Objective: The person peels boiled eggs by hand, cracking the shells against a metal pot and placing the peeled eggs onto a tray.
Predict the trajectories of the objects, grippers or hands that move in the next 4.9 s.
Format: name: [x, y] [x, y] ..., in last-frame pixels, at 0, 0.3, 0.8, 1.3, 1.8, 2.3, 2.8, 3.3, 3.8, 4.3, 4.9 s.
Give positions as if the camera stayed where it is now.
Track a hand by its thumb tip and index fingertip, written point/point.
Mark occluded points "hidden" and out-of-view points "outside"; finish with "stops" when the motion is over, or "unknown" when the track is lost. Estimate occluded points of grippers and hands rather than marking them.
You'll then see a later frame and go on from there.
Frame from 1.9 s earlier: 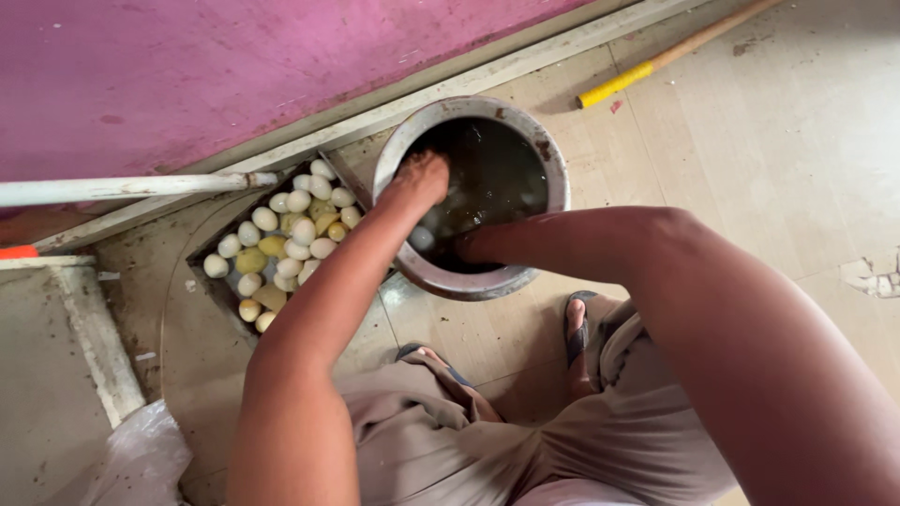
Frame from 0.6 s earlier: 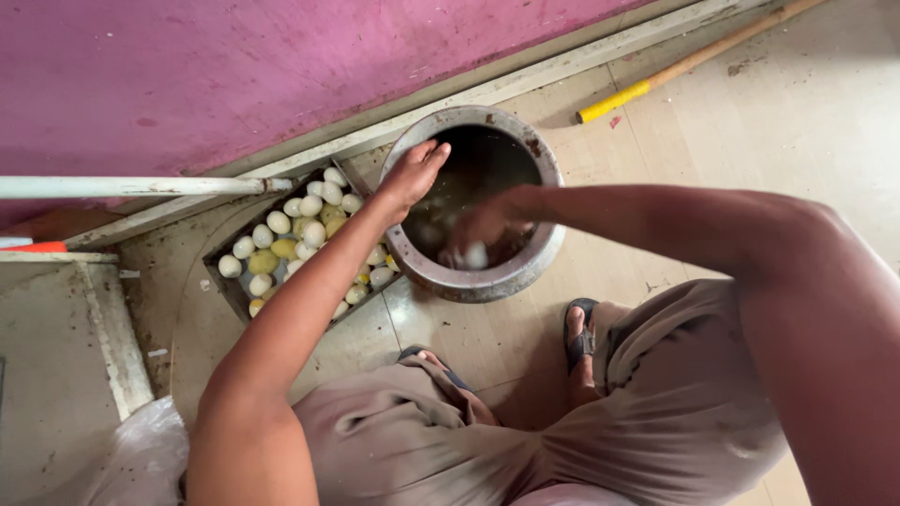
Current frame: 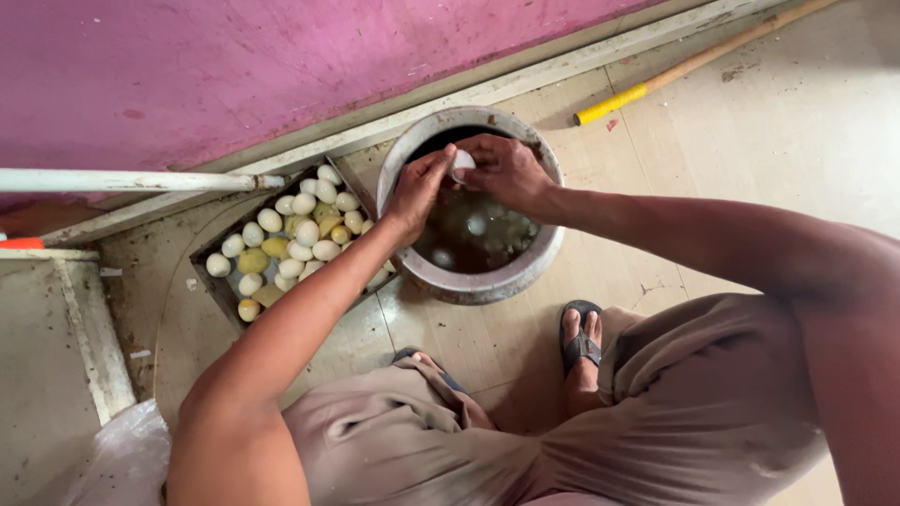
white boiled egg: [461, 164] [459, 162] [461, 160] [464, 159] [456, 169] [455, 171] [453, 173] [452, 174] [320, 199] hidden hidden
white boiled egg: hidden hidden hidden hidden hidden hidden hidden hidden hidden [456, 214] [479, 250]
left hand: [448, 147]/[462, 153] [446, 146]/[465, 141] [454, 156]/[461, 139] [467, 178]/[464, 135] [458, 156]/[464, 147] [462, 205]/[458, 190] [460, 194]/[467, 182] [458, 192]/[468, 170] [332, 207]/[339, 196] [336, 146]/[339, 138] [437, 161]/[453, 155]
right hand: [461, 176]/[457, 154] [464, 166]/[454, 137] [472, 153]/[456, 145] [485, 152]/[474, 139] [469, 182]/[454, 138] [489, 222]/[484, 209] [478, 195]/[476, 191] [465, 205]/[464, 204] [448, 251]/[445, 244] [455, 233]/[445, 209] [471, 247]/[456, 251]

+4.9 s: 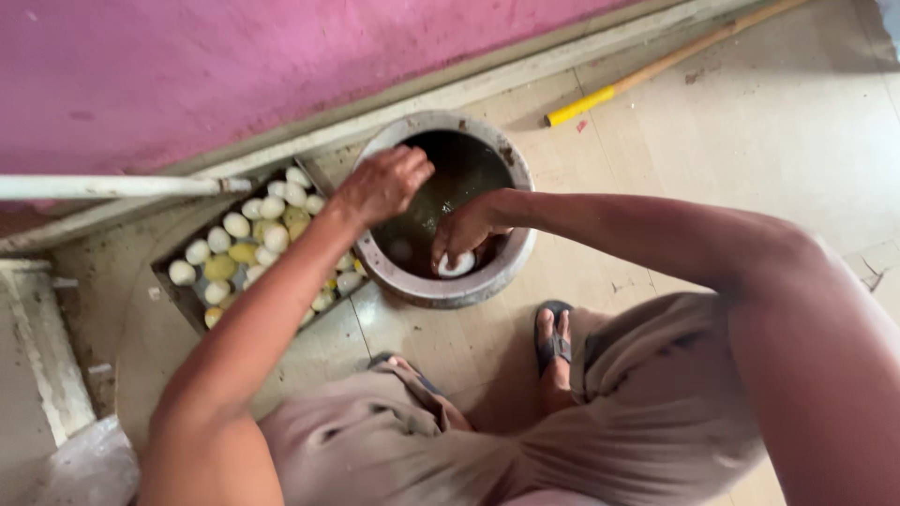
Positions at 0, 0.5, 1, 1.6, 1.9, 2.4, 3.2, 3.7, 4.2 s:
white boiled egg: [456, 263] [437, 165] [426, 182] [422, 177] [432, 172] [414, 173] [382, 175] hidden hidden
left hand: [412, 176]/[427, 170] [418, 167]/[430, 157] [429, 186]/[429, 157] [426, 175]/[422, 166] [435, 171]/[432, 157] [434, 224]/[435, 218] [401, 161]/[402, 166] [261, 225]/[259, 218] [429, 200]/[442, 191]
right hand: [448, 261]/[433, 264] [438, 173]/[429, 149] [437, 180]/[432, 161] [453, 209]/[457, 149] [446, 184]/[442, 161] [477, 250]/[472, 230] [456, 282]/[453, 265] [461, 282]/[449, 286] [448, 267]/[438, 268]

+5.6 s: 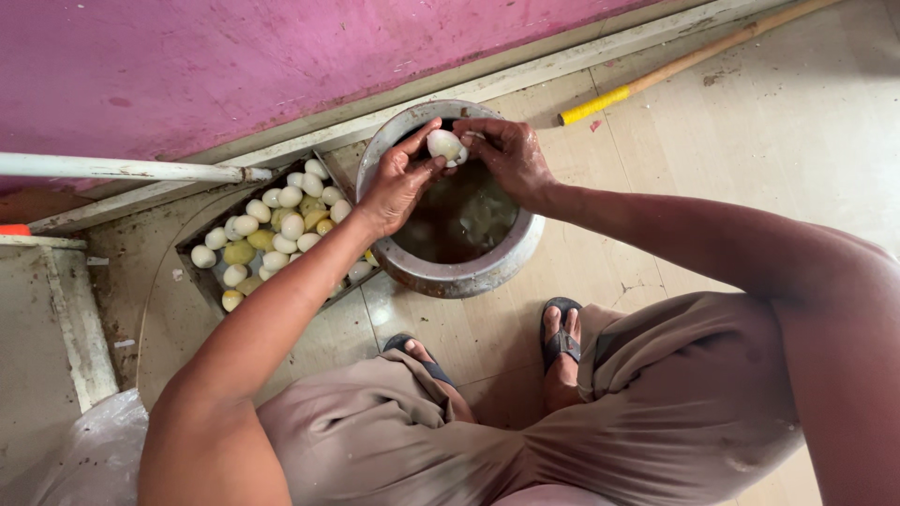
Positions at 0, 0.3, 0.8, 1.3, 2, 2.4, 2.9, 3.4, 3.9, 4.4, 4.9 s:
white boiled egg: [444, 145] [440, 144] [447, 156] [452, 163] [441, 166] [411, 167] [373, 168] [336, 169] hidden hidden hidden
left hand: [443, 161]/[442, 122] [438, 156]/[441, 123] [458, 174]/[455, 133] [459, 184]/[451, 145] [435, 155]/[435, 152] [443, 222]/[446, 212] [442, 205]/[457, 192] [354, 190]/[358, 178] [276, 203]/[276, 187] [422, 208]/[429, 198] [431, 204]/[431, 185]
right hand: [461, 140]/[453, 125] [460, 145]/[447, 128] [456, 156]/[449, 137] [454, 153]/[452, 145] [463, 172]/[470, 153] [488, 234]/[487, 220] [485, 216]/[480, 212] [457, 266]/[447, 257] [440, 246]/[422, 227] [456, 269]/[431, 261] [429, 244]/[427, 249]

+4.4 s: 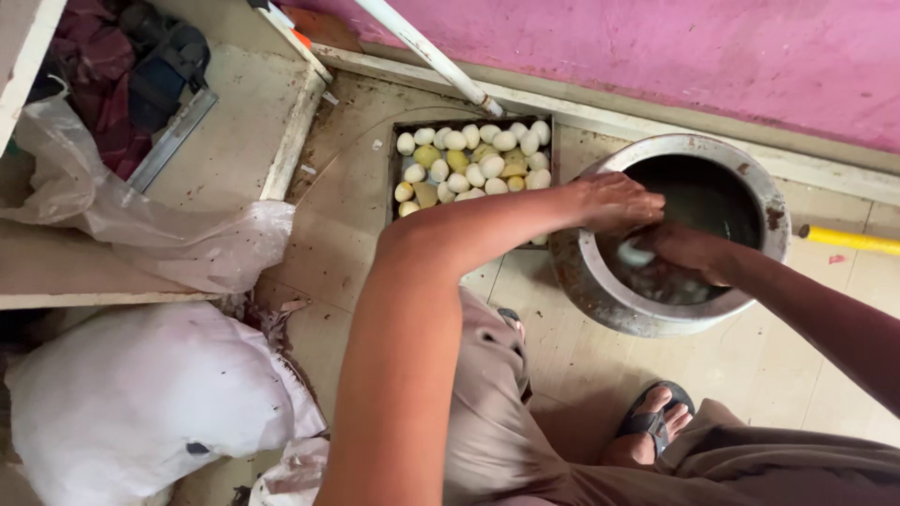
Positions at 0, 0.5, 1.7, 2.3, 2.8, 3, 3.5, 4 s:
white boiled egg: [636, 253] [649, 239] [733, 192] [726, 188] hidden hidden hidden [669, 152]
left hand: [653, 217]/[661, 213] [641, 220]/[651, 205] [728, 209]/[747, 179] [723, 199]/[734, 168] [645, 239]/[651, 227] [611, 266]/[615, 258] [624, 261]/[628, 259] [669, 187]/[679, 170]
right hand: [646, 288]/[619, 267] [630, 252]/[618, 254] [756, 200]/[758, 184] [757, 206]/[765, 185] [694, 259]/[678, 236] [673, 295]/[670, 283] [698, 264]/[696, 257] [651, 287]/[631, 252]

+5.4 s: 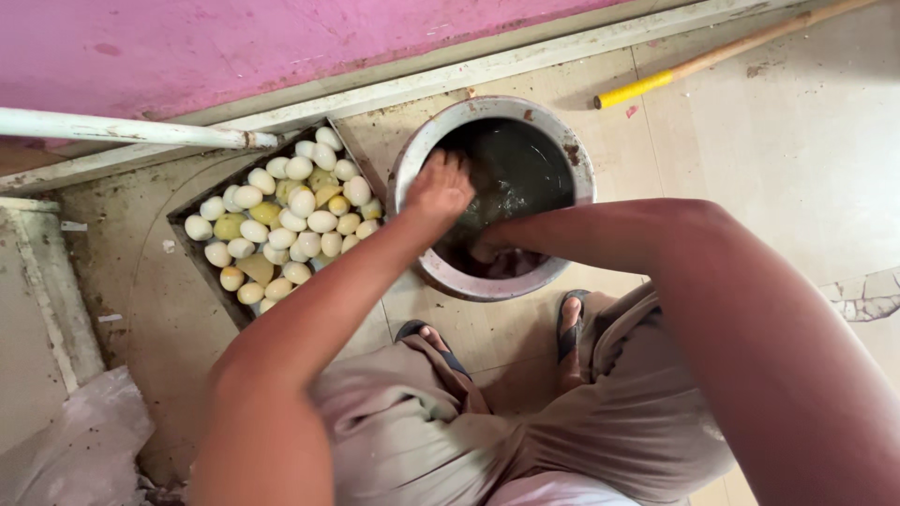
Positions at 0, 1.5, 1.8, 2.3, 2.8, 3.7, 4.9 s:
clump of broken eggshells: hidden hidden [505, 252] [484, 218] [459, 172] [480, 154] [474, 155]
left hand: [456, 192]/[454, 183] [463, 240]/[465, 233] [463, 249]/[465, 243] [485, 209]/[487, 204] [465, 142]/[445, 138] [495, 152]/[489, 158] [473, 194]/[468, 182]
right hand: [493, 267]/[485, 258] [507, 254]/[505, 248] [515, 259]/[509, 249] [498, 197]/[494, 172] [470, 199]/[465, 169] [474, 232]/[463, 206] [488, 181]/[481, 166]

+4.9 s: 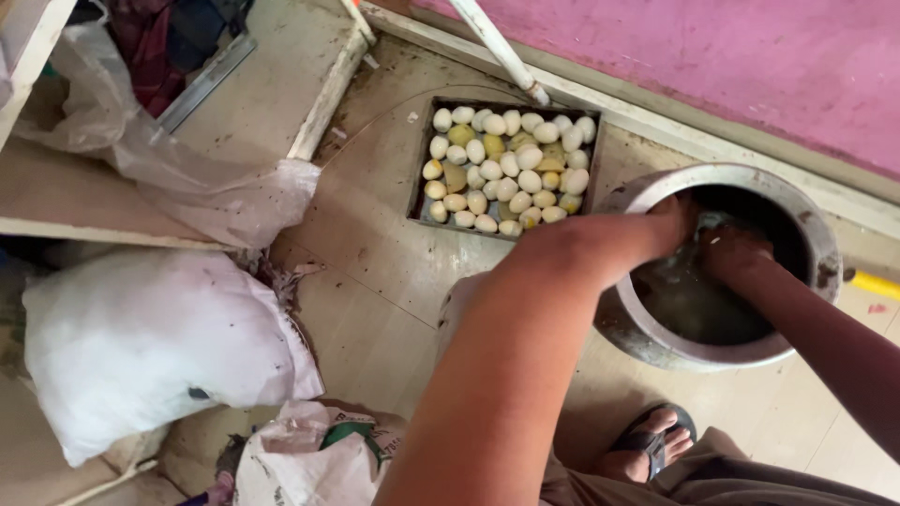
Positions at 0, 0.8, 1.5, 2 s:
left hand: [678, 257]/[677, 245] [730, 263]/[741, 233] [780, 198]/[794, 134] [560, 73]/[617, 23]
right hand: [701, 257]/[703, 241] [734, 241]/[750, 187] [716, 175]/[727, 135] [758, 114]/[750, 107]

